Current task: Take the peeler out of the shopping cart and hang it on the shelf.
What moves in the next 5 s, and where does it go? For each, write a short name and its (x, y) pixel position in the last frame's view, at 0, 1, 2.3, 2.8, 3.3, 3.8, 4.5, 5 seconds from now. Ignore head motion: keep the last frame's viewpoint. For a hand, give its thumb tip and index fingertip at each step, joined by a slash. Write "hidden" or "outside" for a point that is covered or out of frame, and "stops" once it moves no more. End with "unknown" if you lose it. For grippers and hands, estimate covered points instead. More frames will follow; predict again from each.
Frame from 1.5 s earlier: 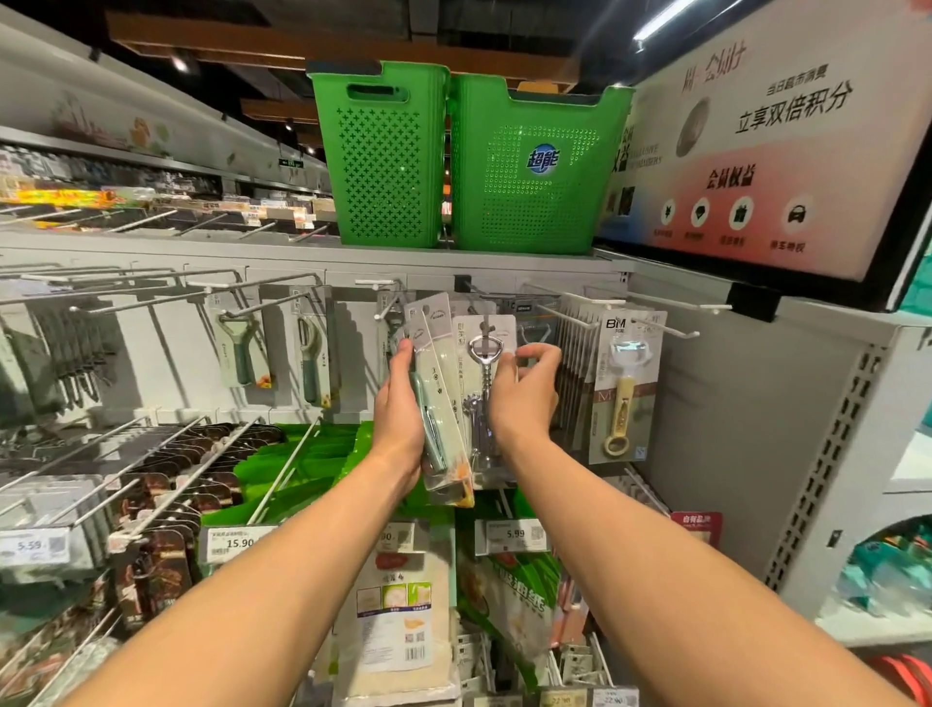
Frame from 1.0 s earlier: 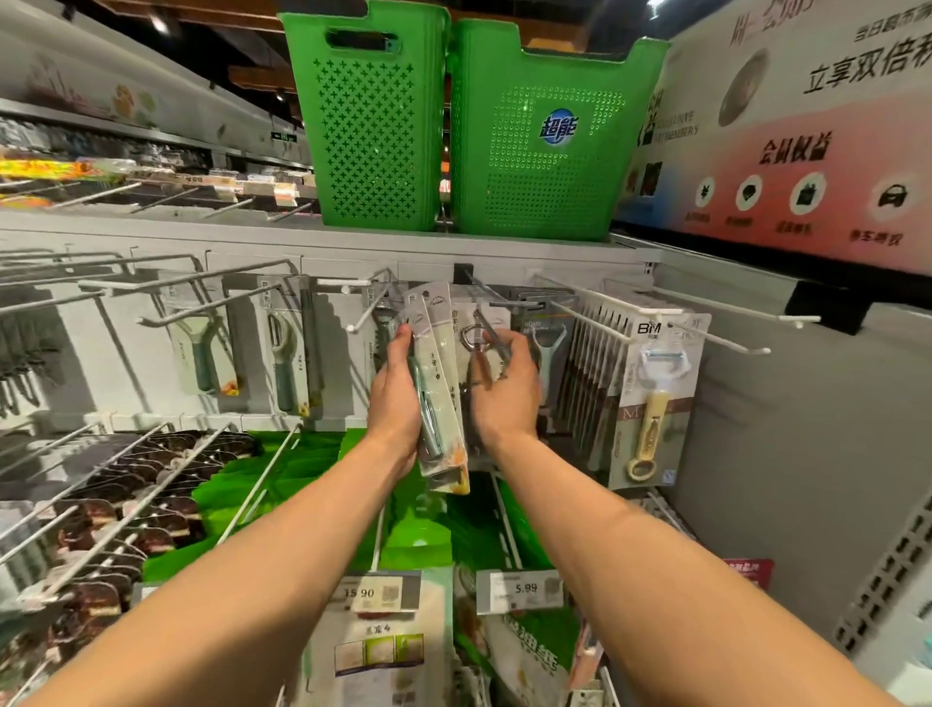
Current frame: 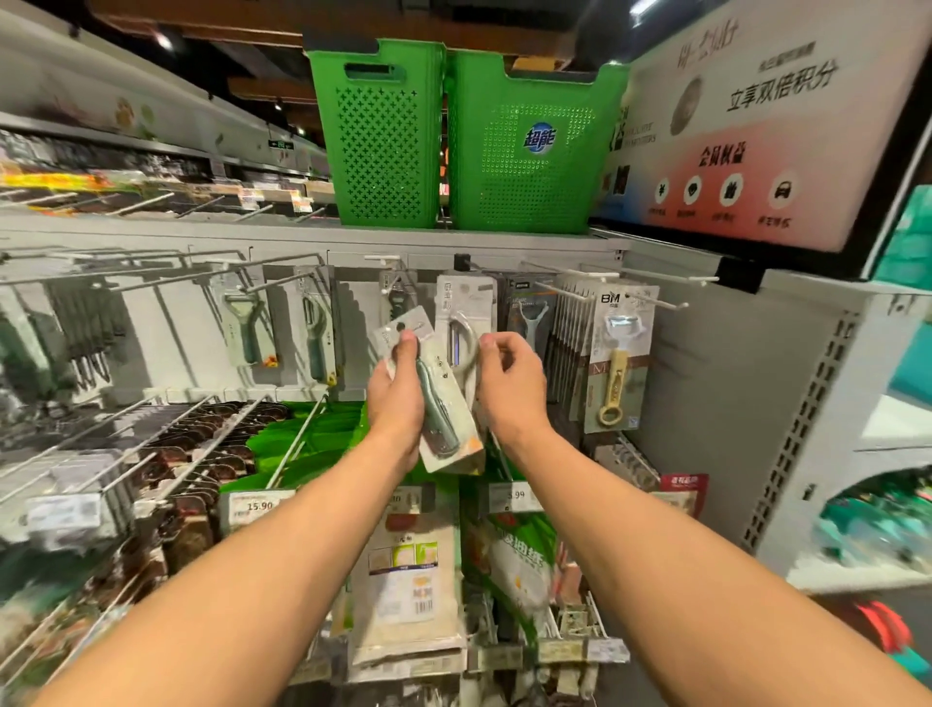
packaged green straight peeler: (465, 357) (284, 381) (281, 347) (310, 332) (293, 324) (282, 323) stops
packaged green bottle opener: (433, 394) (241, 407) (250, 353) (281, 329) (267, 339) (275, 380) (355, 369) (372, 355)
left hand: (412, 332)/(424, 349) (183, 333)/(219, 367) (211, 298)/(247, 321) (259, 289)/(283, 308) (241, 284)/(257, 306) (260, 325)/(283, 356) (338, 339)/(353, 344) (362, 326)/(373, 324)
right hand: (492, 336)/(479, 344) (310, 341)/(304, 343) (285, 318)/(291, 310) (306, 301)/(313, 306) (294, 305)/(290, 318) (298, 352)/(295, 355) (383, 347)/(379, 340) (398, 333)/(394, 331)

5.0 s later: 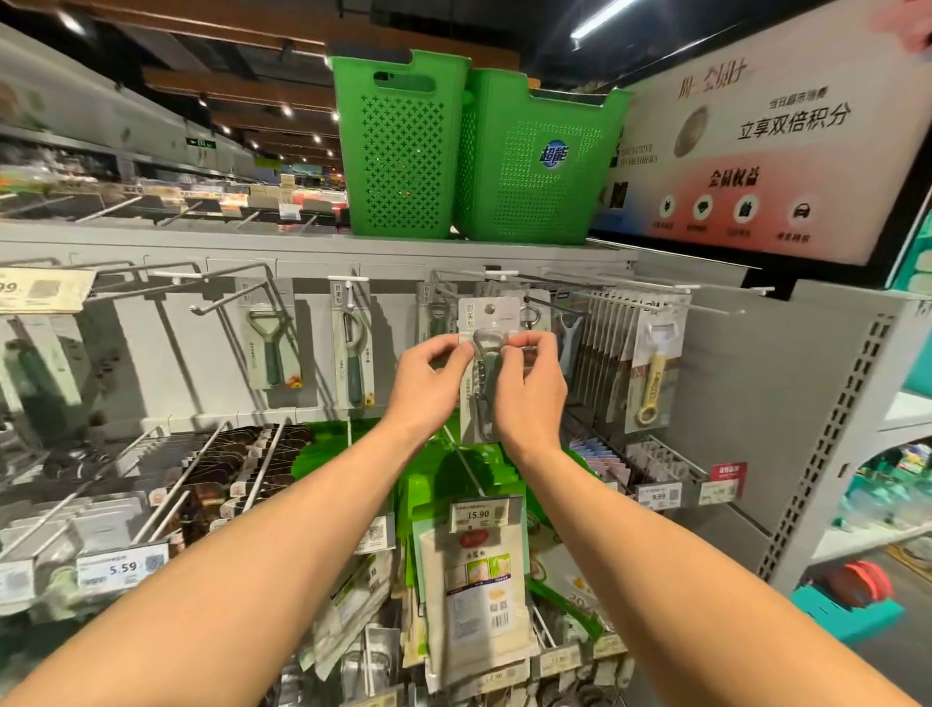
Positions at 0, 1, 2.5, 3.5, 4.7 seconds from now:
packaged green bottle opener: (485, 370) (444, 334) hidden hidden hidden
left hand: (472, 341)/(483, 338) (419, 322)/(431, 311) (888, 568)/(900, 577) outside outside
right hand: (513, 347)/(511, 345) (452, 327)/(457, 324) outside/(931, 613) outside outside

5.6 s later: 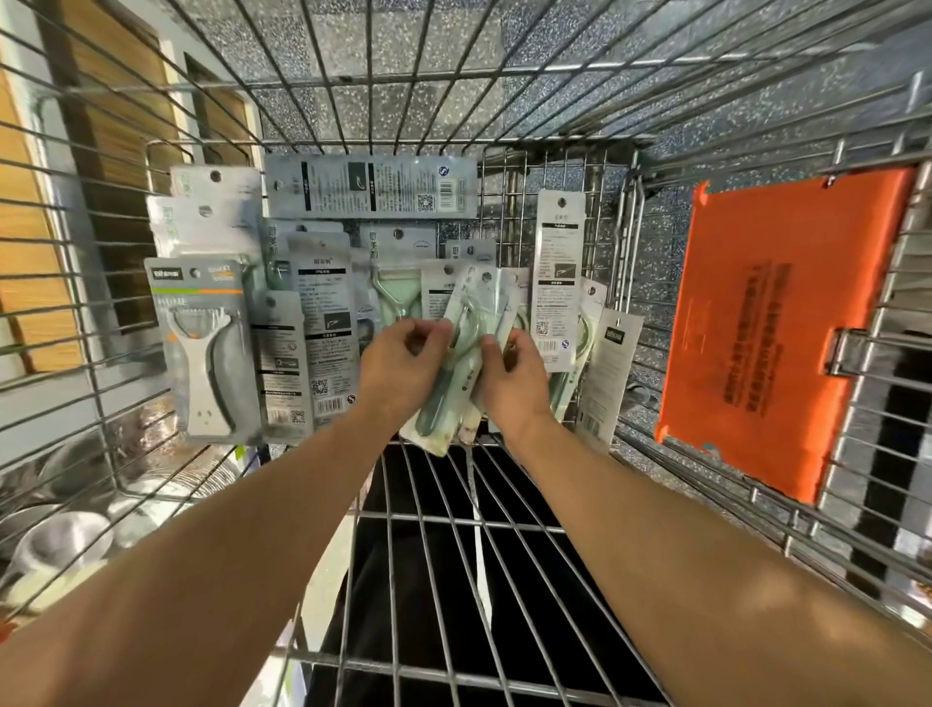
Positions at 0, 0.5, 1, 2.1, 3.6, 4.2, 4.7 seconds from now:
packaged metal corkscrew: (488, 350) (463, 364) (460, 365) (442, 360) hidden hidden hidden
packaged green straight peeler: (453, 357) (436, 348) (434, 346) (414, 342) hidden hidden hidden
packaged green straight peeler: hidden hidden (527, 336) (505, 320) hidden hidden hidden
left hand: (454, 327)/(443, 332) (413, 297)/(433, 318) (436, 271)/(420, 298) (413, 257)/(394, 295) unknown
right hand: (484, 329)/(489, 337) (485, 298)/(466, 316) (527, 336)/(538, 326) (487, 343)/(514, 342) unknown

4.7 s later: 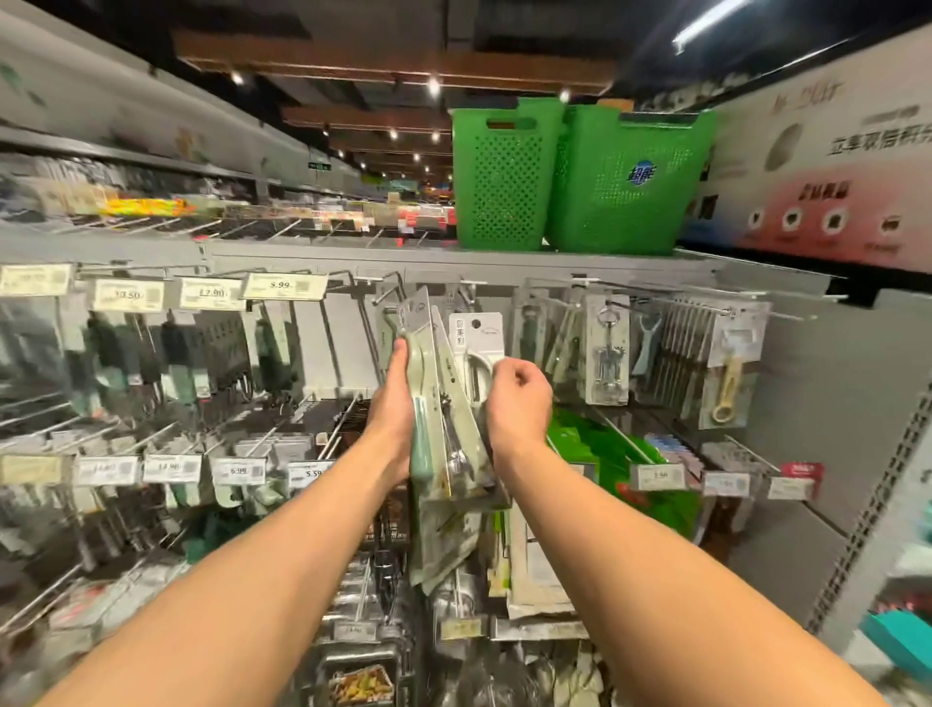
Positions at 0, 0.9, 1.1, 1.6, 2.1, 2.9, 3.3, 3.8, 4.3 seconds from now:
packaged metal corkscrew: (453, 408) (457, 379) (456, 378) (456, 385) (447, 390) (431, 399) (432, 391) (436, 383) (438, 378)
packaged green straight peeler: (421, 396) (429, 367) (430, 365) (429, 372) (442, 384) (469, 378) (468, 368) stops
packaged green straight peeler: (479, 386) (477, 349) (472, 343) (470, 321) (470, 321) hidden hidden hidden hidden
left hand: (405, 334)/(447, 367) (423, 310)/(447, 341) (422, 312)/(442, 341) (417, 322)/(430, 337) (405, 330)/(421, 350) (414, 337)/(448, 359) (414, 328)/(449, 349) (420, 329)/(449, 346) (423, 323)/(448, 335)
right hand: (506, 366)/(493, 367) (494, 332)/(490, 338) (490, 329)/(485, 337) (471, 319)/(470, 338) (463, 336)/(457, 346) (495, 339)/(488, 346) (491, 332)/(485, 340) stops

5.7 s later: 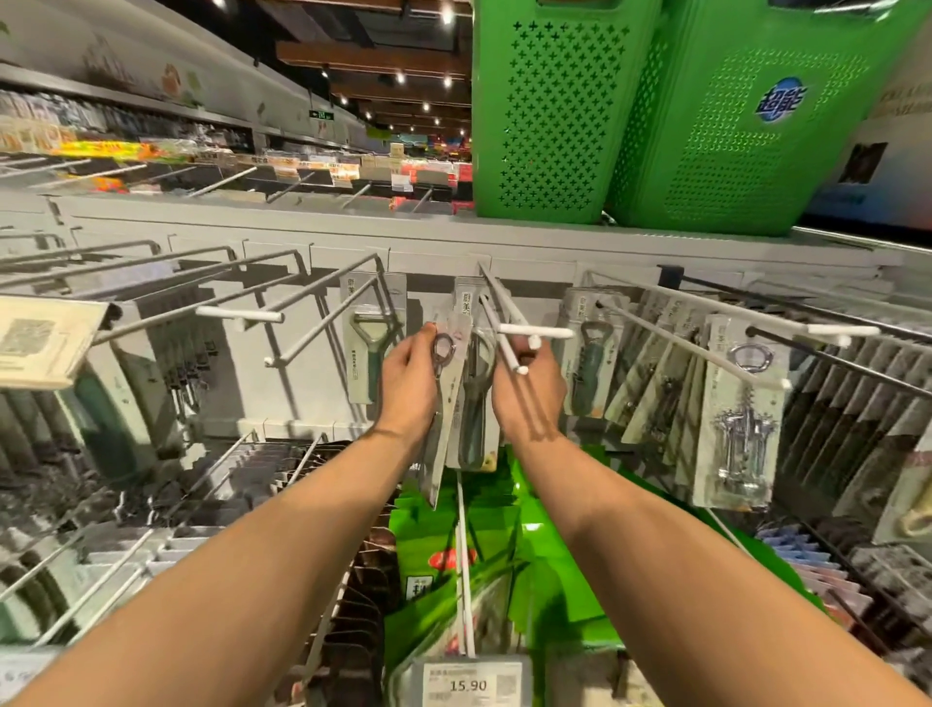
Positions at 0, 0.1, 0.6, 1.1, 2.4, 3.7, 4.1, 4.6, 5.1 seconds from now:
packaged metal corkscrew: (444, 401) (443, 406) (469, 499) (746, 538) (834, 489) (718, 416) (718, 416) hidden hidden
packaged green straight peeler: (478, 382) (481, 384) (514, 392) (514, 392) (514, 392) (514, 392) hidden hidden hidden
left hand: (429, 331)/(452, 342) (426, 326)/(447, 344) (431, 418)/(462, 450) (807, 514)/(804, 505) (894, 434)/(900, 457) outside outside outside outside
right hand: (511, 336)/(512, 341) (519, 343)/(526, 345) (522, 474)/(523, 498) outside/(885, 518) outside outside outside outside outside

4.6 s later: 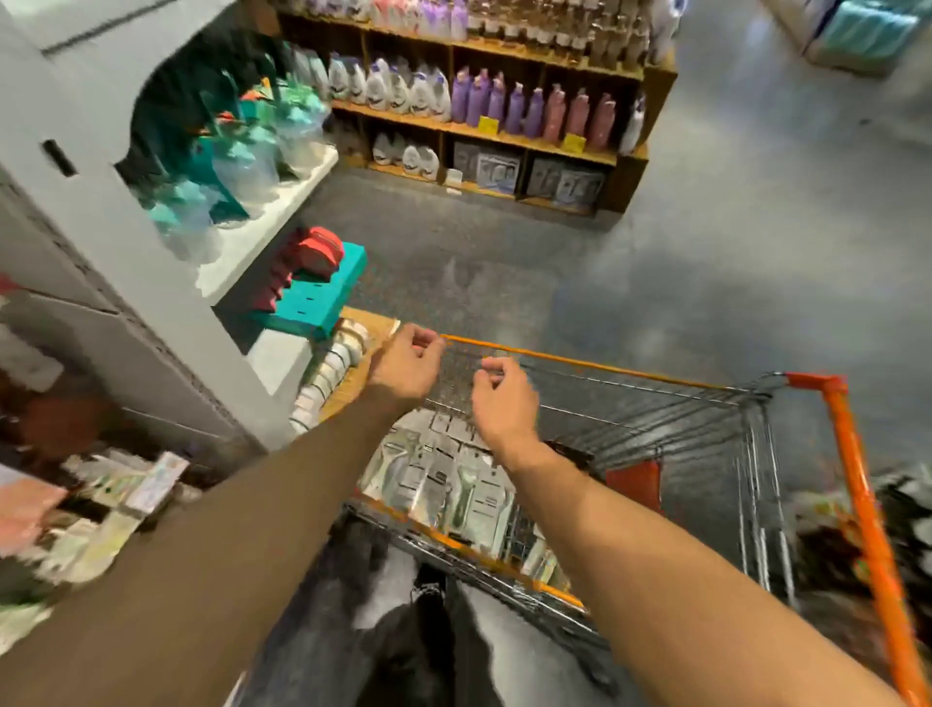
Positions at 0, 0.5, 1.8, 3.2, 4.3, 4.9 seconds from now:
packaged green straight peeler: hidden hidden (500, 498) (446, 470) (489, 482) (478, 485)
packaged green straight peeler: hidden (553, 476) (553, 476) (553, 476) (533, 485) (516, 497)
left hand: (438, 344)/(435, 346) (454, 421)/(454, 424) (470, 488)/(471, 489) (438, 443)/(440, 451) (486, 458)/(486, 469) (468, 455)/(471, 466)
right hand: (481, 372)/(478, 366) (510, 441)/(509, 442) (499, 507)/(499, 504) (481, 488)/(488, 488) (528, 490)/(545, 491) (534, 500)/(536, 498)

